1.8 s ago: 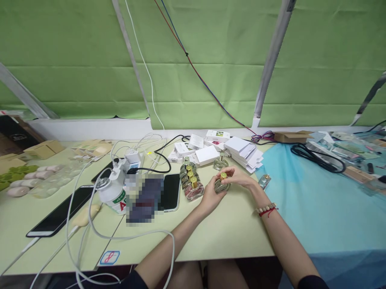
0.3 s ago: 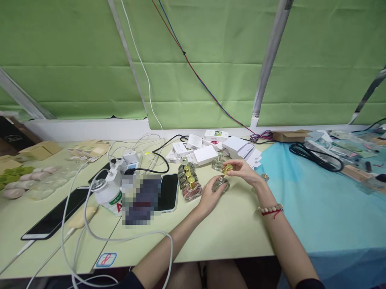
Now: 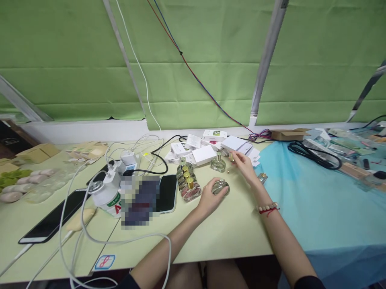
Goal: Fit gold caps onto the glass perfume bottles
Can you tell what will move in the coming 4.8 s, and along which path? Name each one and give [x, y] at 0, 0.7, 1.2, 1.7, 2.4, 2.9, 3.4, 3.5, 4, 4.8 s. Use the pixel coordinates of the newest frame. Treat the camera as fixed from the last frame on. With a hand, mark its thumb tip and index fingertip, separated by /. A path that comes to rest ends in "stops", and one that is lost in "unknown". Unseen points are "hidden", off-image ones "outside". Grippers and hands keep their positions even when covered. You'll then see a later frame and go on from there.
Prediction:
clear perfume bottle with silver nozzle: [220, 187] [224, 196] [224, 198] [225, 200] [222, 193] [222, 193] [223, 194] [221, 192] [223, 196] [223, 197]
greenish glass perfume bottle: [218, 164] [217, 163] [211, 172] [209, 174] stops
pinkish glass perfume bottle: [262, 178] [262, 178] [262, 178] [262, 178] [262, 178] [260, 182] [245, 184] [244, 181] [236, 185] [236, 185]
stack of flat white cartons: [241, 149] [241, 149] [241, 149] [241, 149] [241, 149] [241, 149] [241, 149] [241, 149] [241, 149] [234, 145]
left hand: [227, 188]/[224, 183] [232, 199]/[228, 196] [234, 205]/[222, 199] [234, 208]/[225, 198] [230, 201]/[225, 189] [230, 199]/[220, 189] [230, 199]/[221, 196] [230, 197]/[220, 195] [228, 201]/[220, 198] [228, 202]/[220, 197]
right hand: [230, 155]/[228, 154] [216, 170]/[219, 164] [214, 181]/[215, 175] [217, 180]/[222, 165] [218, 179]/[218, 168] [253, 185]/[260, 163] [243, 190]/[244, 183] [244, 187]/[244, 181] [242, 159]/[249, 133] [235, 164]/[244, 142]

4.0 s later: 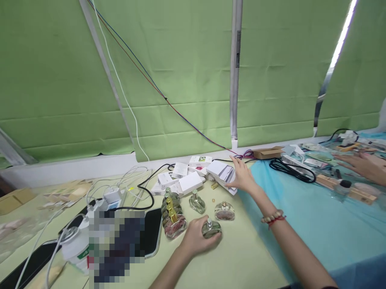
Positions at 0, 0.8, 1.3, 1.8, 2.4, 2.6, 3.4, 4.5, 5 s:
clear perfume bottle with silver nozzle: [211, 229] [212, 229] [212, 228] [212, 229] [216, 238] [216, 237] [218, 241] hidden hidden
plain white box: [191, 182] [191, 182] [191, 182] [191, 182] [191, 166] [196, 162] [213, 163] stops
small white printed box: [180, 170] [180, 170] [180, 170] [180, 170] [180, 170] [180, 170] [170, 172] [163, 174] [174, 169]
left hand: [217, 233]/[209, 231] [217, 235]/[210, 230] [218, 235]/[209, 230] [218, 236]/[209, 231] [221, 247]/[209, 238] [221, 247]/[209, 236] [225, 253]/[210, 242] unknown
right hand: [227, 184]/[229, 158] [224, 189]/[229, 165] [229, 172]/[233, 159] [227, 187]/[226, 162] [194, 174]/[187, 161] [201, 175]/[191, 160] [180, 173]/[171, 169] [168, 180]/[166, 172] [175, 180]/[174, 179]

